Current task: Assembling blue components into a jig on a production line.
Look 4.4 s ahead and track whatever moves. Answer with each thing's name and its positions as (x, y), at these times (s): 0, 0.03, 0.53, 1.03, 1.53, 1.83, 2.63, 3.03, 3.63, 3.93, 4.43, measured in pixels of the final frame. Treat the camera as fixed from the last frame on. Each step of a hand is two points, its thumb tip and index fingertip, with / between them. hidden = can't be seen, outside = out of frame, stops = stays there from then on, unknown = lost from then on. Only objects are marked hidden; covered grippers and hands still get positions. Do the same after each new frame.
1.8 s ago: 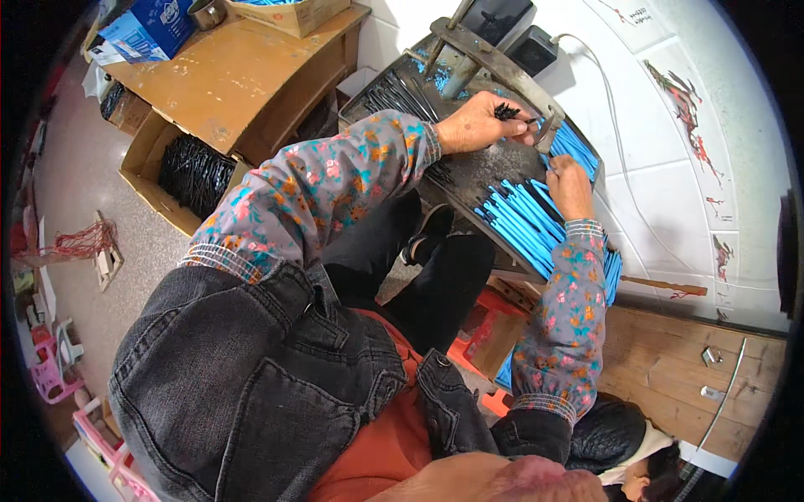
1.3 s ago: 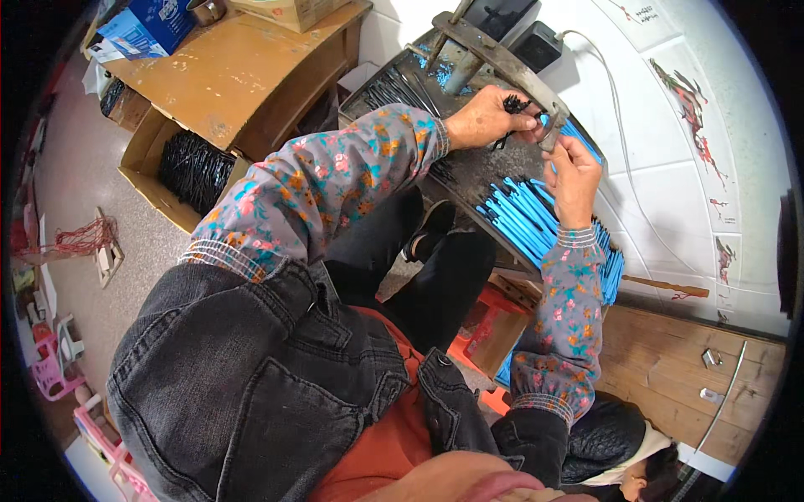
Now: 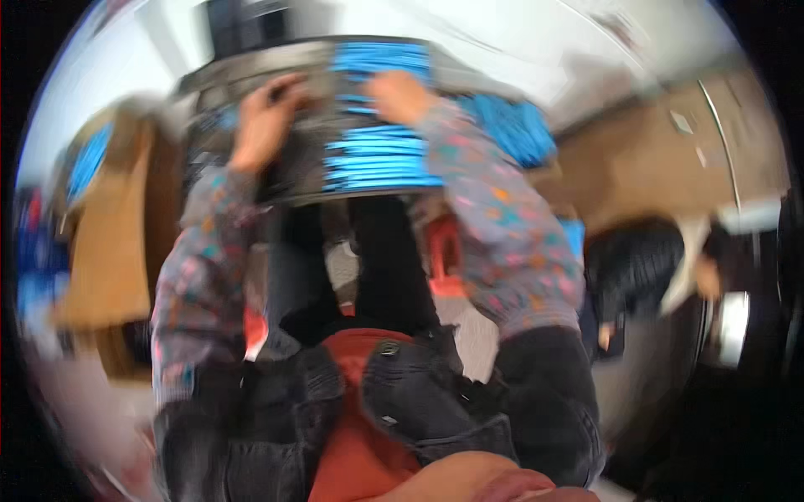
bunch of thin black rods: (278, 93) (247, 109) (264, 92) (279, 90) (285, 89) (289, 87) (282, 89) (280, 84) (286, 83) (284, 86) (286, 93)
left hand: (308, 91)/(311, 80) (288, 95)/(293, 85) (290, 88)/(296, 80) (308, 83)/(312, 85) (310, 87)/(315, 77) (310, 87)/(314, 79) (305, 85)/(315, 78) (302, 81)/(307, 77) (305, 79)/(312, 76) (303, 79)/(309, 76) (303, 89)/(315, 83)
right hand: (376, 106)/(377, 102) (362, 108)/(363, 102) (368, 101)/(366, 97) (343, 87)/(342, 92) (349, 79)/(351, 78) (345, 80)/(348, 78) (371, 81)/(369, 75) (340, 84)/(338, 90) (342, 78)/(340, 82) (349, 78)/(347, 81) (373, 89)/(374, 79)

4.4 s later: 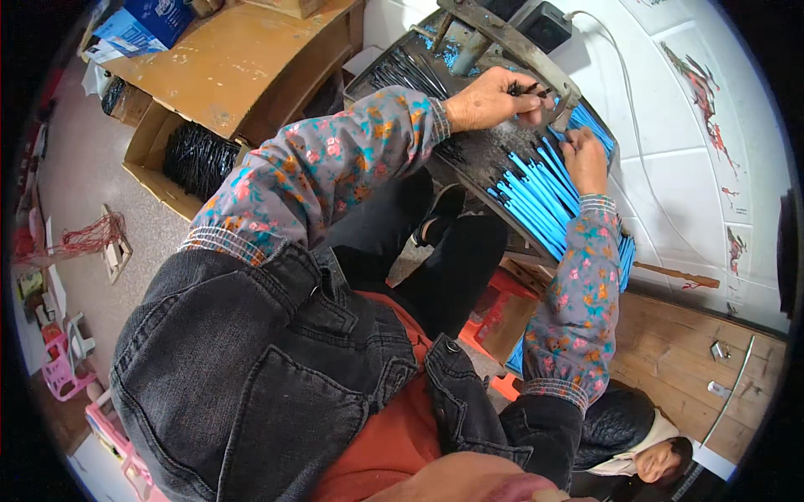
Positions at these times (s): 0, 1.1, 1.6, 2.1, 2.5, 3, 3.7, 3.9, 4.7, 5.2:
right hand: (564, 143)/(570, 137) (564, 159)/(566, 159) (566, 134)/(564, 126) (571, 144)/(570, 144) (576, 146)/(575, 131) (569, 122)/(564, 119) (570, 124)/(567, 123) (570, 129)/(569, 128) (584, 125)/(582, 117) (567, 124)/(563, 128)

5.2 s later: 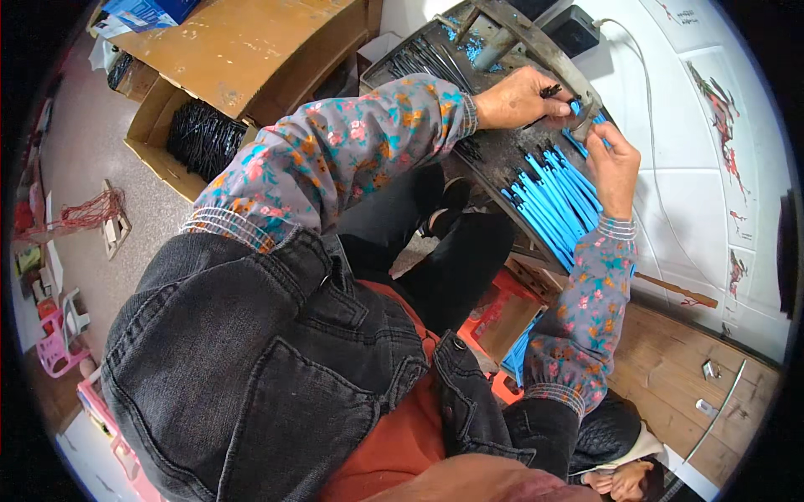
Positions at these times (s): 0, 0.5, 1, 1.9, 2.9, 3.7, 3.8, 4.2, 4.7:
bunch of thin black rods: (550, 92) (554, 97) (560, 99) (565, 98) (568, 101) (548, 87) (555, 96) (561, 105) hidden
right hand: (589, 135)/(585, 138) (585, 157)/(588, 146) (590, 142)/(590, 136) (585, 133)/(580, 132) (585, 161)/(585, 148) (594, 152)/(591, 153) (587, 162)/(586, 159) (602, 155)/(605, 143) (589, 131)/(586, 135)

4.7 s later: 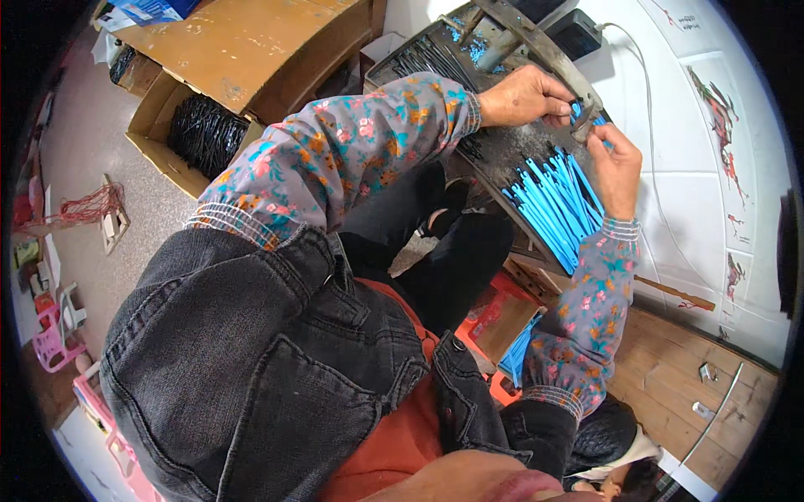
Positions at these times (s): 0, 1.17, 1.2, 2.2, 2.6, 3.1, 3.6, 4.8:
bunch of thin black rods: (427, 60) (427, 60) (427, 60) (427, 60) (427, 60) (427, 60) (427, 60) (456, 101)
bundle of blue sticks with black tips: (553, 207) (568, 164) (567, 159) (627, 198) (650, 241) (639, 292) (624, 286) (612, 265)
left hand: (567, 112)/(572, 114) (560, 152)/(544, 160) (562, 156)/(546, 166) (609, 223)/(631, 163) (639, 224)/(644, 217) (635, 286)/(634, 280) (522, 220)/(574, 183) (434, 83)/(474, 62)
right hand: (587, 132)/(583, 136) (559, 182)/(577, 160) (558, 178)/(576, 160) (557, 185)/(607, 176) (594, 225)/(652, 232) (599, 278)/(637, 288) (605, 308)/(620, 308) (612, 266)/(627, 251)

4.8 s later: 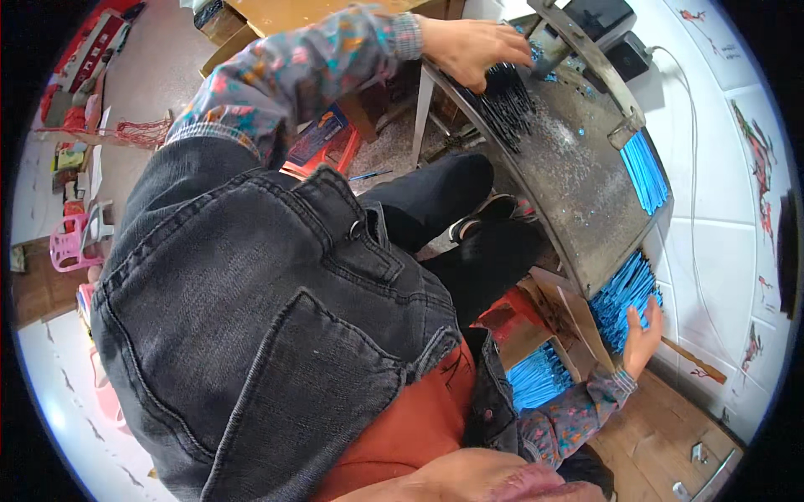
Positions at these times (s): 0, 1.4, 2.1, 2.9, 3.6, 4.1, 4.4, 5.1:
bunch of thin black rods: (507, 100) (595, 99) stops
blue plastic stick: hidden (618, 160) (610, 160) (569, 222) stops
blue plastic stick: hidden hidden hidden (628, 172) (629, 147) (590, 208) stops
blue plastic stick: hidden hidden hidden hidden hidden hidden (619, 165) (621, 131)
left hand: (487, 77)/(528, 65) (604, 118)/(610, 119) (612, 126)/(614, 122) (610, 129)/(617, 130) (614, 129)/(615, 125) (604, 127)/(611, 128) (605, 126)/(615, 130) (612, 128)/(613, 129)
right hand: (635, 308)/(653, 297) (625, 171)/(628, 164) (627, 155)/(621, 148) (630, 181)/(636, 172) (628, 153)/(623, 157) (617, 200)/(620, 189) (628, 184)/(632, 180) (633, 160)/(632, 163)

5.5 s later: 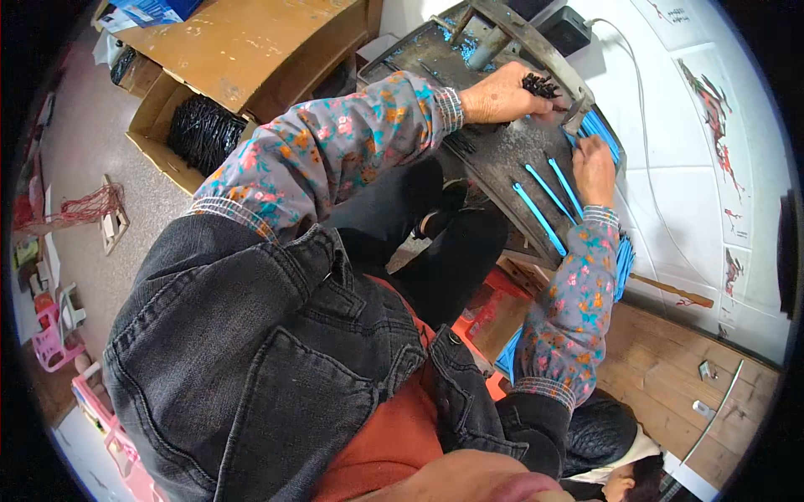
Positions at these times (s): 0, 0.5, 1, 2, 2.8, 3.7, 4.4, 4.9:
blue plastic stick: (574, 142) (574, 146) (575, 179) (575, 179) hidden hidden hidden hidden
blue plastic stick: hidden hidden hidden hidden (570, 139) (567, 170) (567, 170) hidden
right hand: (579, 149)/(582, 139) (578, 129)/(569, 131) (578, 145)/(583, 135) (588, 148)/(588, 150) (576, 140)/(579, 137) (579, 145)/(584, 137) (579, 129)/(577, 132) (561, 178)/(564, 175)

